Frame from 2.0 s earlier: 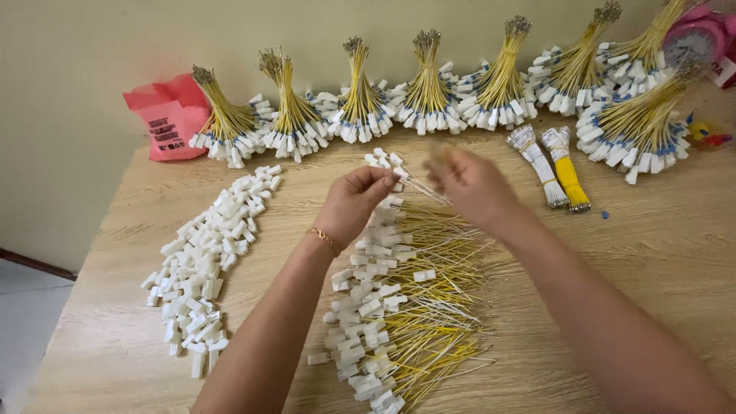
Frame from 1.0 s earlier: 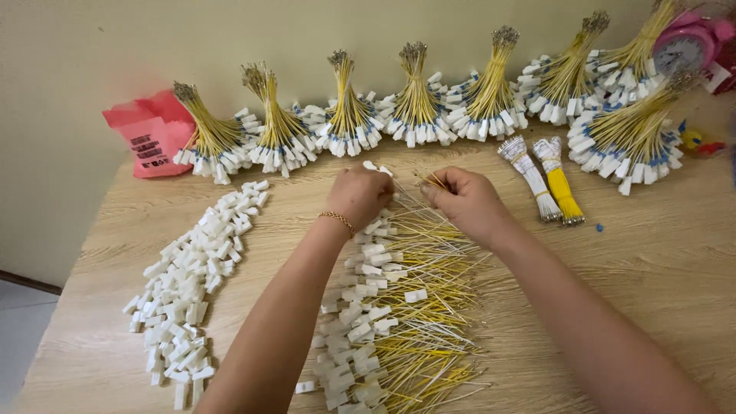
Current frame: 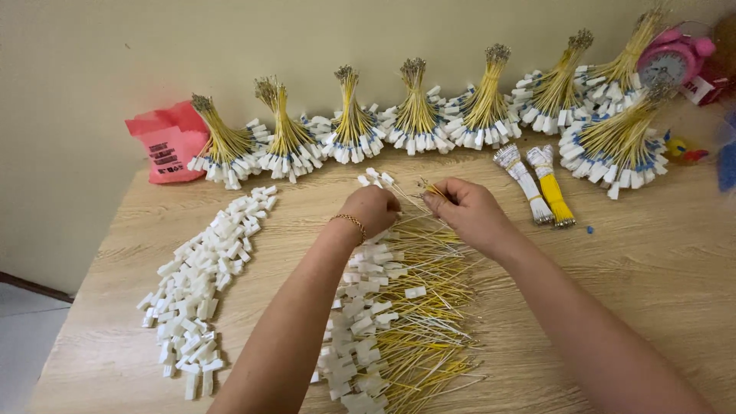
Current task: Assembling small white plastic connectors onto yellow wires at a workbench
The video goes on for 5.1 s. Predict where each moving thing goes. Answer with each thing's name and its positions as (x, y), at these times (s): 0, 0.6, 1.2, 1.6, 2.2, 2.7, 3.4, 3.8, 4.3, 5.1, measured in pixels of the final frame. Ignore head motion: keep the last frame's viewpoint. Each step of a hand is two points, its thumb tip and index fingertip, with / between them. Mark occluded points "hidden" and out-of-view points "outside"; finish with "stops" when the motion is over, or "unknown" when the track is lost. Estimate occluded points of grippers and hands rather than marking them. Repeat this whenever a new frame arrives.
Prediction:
bunch of yellow wires: (434, 190) (422, 193) (423, 183) (423, 199) (419, 200) (415, 204) (413, 206) (429, 200) (453, 183) (424, 184)
left hand: (397, 215)/(399, 213) (387, 209)/(392, 199) (390, 207)/(392, 206) (385, 204)/(388, 195) (383, 208)/(385, 193) (389, 211)/(390, 196) (393, 214)/(394, 198) (397, 219)/(396, 199) (388, 178)/(393, 167) (398, 188)/(403, 179)
right hand: (429, 201)/(428, 203) (419, 207)/(417, 211) (417, 189)/(413, 197) (412, 212)/(412, 210) (409, 212)/(414, 211) (408, 216)/(413, 211) (408, 218)/(410, 217) (423, 201)/(422, 212) (448, 176)/(442, 188) (426, 193)/(426, 194)

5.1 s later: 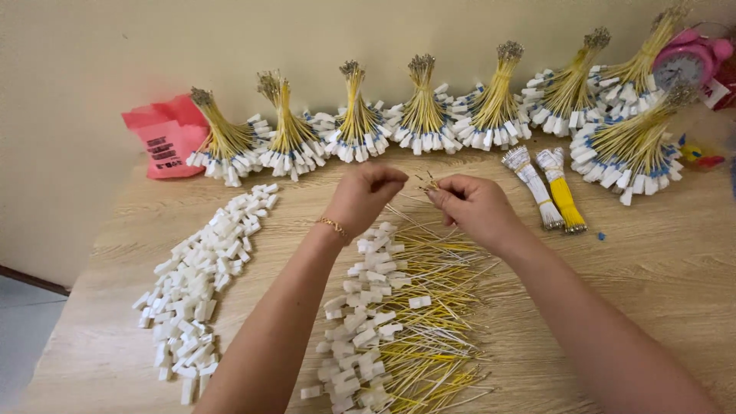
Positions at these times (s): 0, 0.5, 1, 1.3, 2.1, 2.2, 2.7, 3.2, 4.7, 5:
bunch of yellow wires: (431, 186) (420, 192) (417, 203) (435, 204) (427, 205) (425, 207) (424, 203) (419, 206) (415, 199) (425, 193)
left hand: (404, 189)/(409, 180) (398, 208)/(400, 205) (399, 210)/(401, 210) (390, 217)/(393, 203) (387, 206)/(394, 197) (389, 206)/(395, 198) (390, 206)/(392, 197) (395, 211)/(394, 203) (373, 189)/(375, 189) (375, 187)/(377, 184)
right hand: (433, 195)/(433, 196) (421, 200)/(418, 200) (413, 214)/(410, 212) (420, 214)/(422, 213) (415, 211)/(419, 209) (414, 211)/(417, 209) (419, 217)/(418, 216) (413, 215)/(415, 217) (417, 206)/(417, 206) (430, 201)/(424, 198)

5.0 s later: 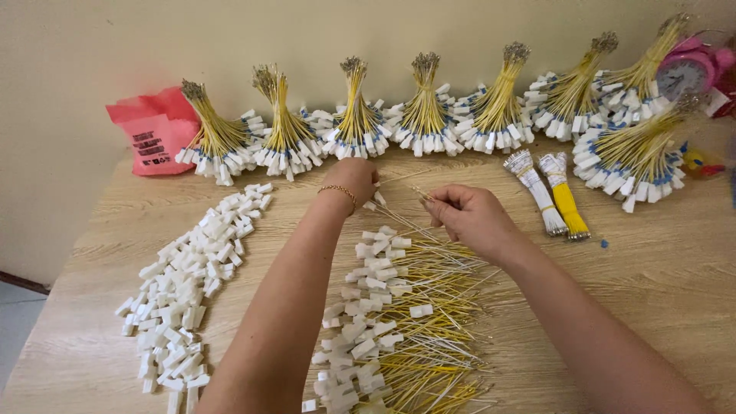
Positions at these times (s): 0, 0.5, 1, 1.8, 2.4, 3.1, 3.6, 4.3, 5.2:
bunch of yellow wires: (425, 197) (414, 203) (410, 213) (428, 212) (433, 212) (425, 213) (421, 212) (447, 167) (430, 197)
white connector with wire: (376, 184) (388, 200) (399, 221) (391, 212) (392, 213) (399, 217) (398, 217) (369, 202) hidden
left hand: (371, 189)/(373, 184) (394, 211)/(399, 192) (398, 215)/(397, 211) (385, 209)/(391, 200) (387, 215)/(392, 196) (393, 220)/(395, 202) (394, 220)/(397, 203) (361, 200)/(370, 188) (389, 192)/(394, 187)
right hand: (430, 205)/(424, 202) (421, 212)/(418, 215) (416, 223)/(411, 222) (417, 221)/(413, 217) (419, 220)/(423, 216) (417, 224)/(418, 222) (410, 218)/(414, 220) (447, 176)/(441, 176) (434, 205)/(431, 200)

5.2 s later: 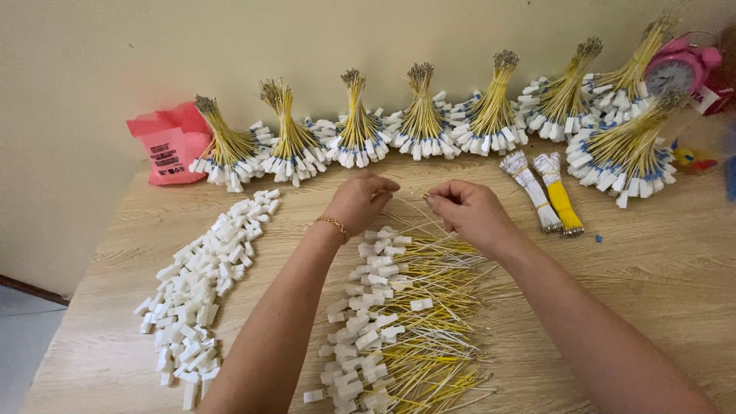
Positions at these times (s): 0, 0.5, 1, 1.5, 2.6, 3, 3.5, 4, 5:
bunch of yellow wires: (428, 197) (420, 195) (412, 199) (429, 201) (424, 197) (426, 205) (415, 227) (414, 202) (416, 204)
white connector with wire: (379, 198) (396, 206) (400, 208) (398, 202) (404, 204) (407, 207) (366, 203) hidden hidden
white connector with wire: hidden hidden hidden hidden hidden hidden hidden (371, 213) (397, 212)
left hand: (390, 194)/(395, 189) (399, 198)/(401, 196) (400, 201)/(403, 198) (390, 198)/(395, 193) (394, 200)/(399, 195) (400, 206)/(402, 202) (359, 208)/(360, 200) (368, 216)/(368, 210) (401, 205)/(401, 202)
right hand: (432, 204)/(430, 199) (424, 203)/(422, 199) (416, 205)/(418, 210) (421, 211)/(422, 210) (425, 209)/(426, 210) (417, 213)/(421, 217) (420, 239)/(417, 237) (414, 214)/(414, 208) (417, 201)/(415, 207)

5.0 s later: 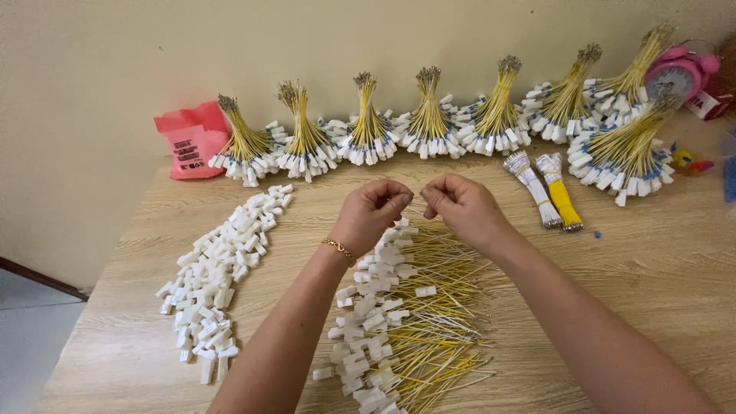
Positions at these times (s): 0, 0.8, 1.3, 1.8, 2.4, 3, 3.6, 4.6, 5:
white connector with wire: hidden hidden hidden hidden (377, 197) (387, 189) (400, 195) (406, 200) (404, 200)
left hand: (409, 198)/(408, 195) (396, 195)/(403, 191) (397, 192)/(403, 191) (407, 193)/(408, 194) (376, 201)/(380, 191) (395, 195)/(394, 180) (396, 194)/(397, 184) (398, 198)/(405, 193) (396, 195)/(403, 190)

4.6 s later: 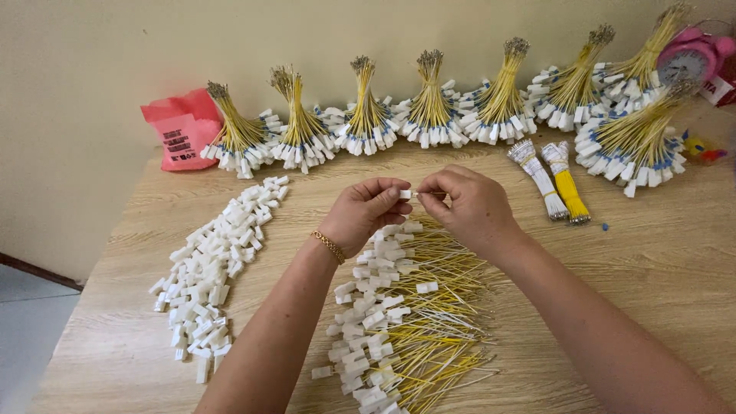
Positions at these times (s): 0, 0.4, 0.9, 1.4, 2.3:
white connector with wire: (406, 193) (405, 192) (413, 192) (415, 192) (405, 213)
left hand: (397, 191)/(405, 185) (396, 187)/(403, 182) (404, 187)/(409, 182) (406, 187)/(412, 182) (396, 215)/(398, 205)
right hand: (423, 193)/(423, 193) (427, 193)/(427, 191) (424, 198)/(431, 197) (425, 195)/(432, 197) (475, 215)/(477, 213)

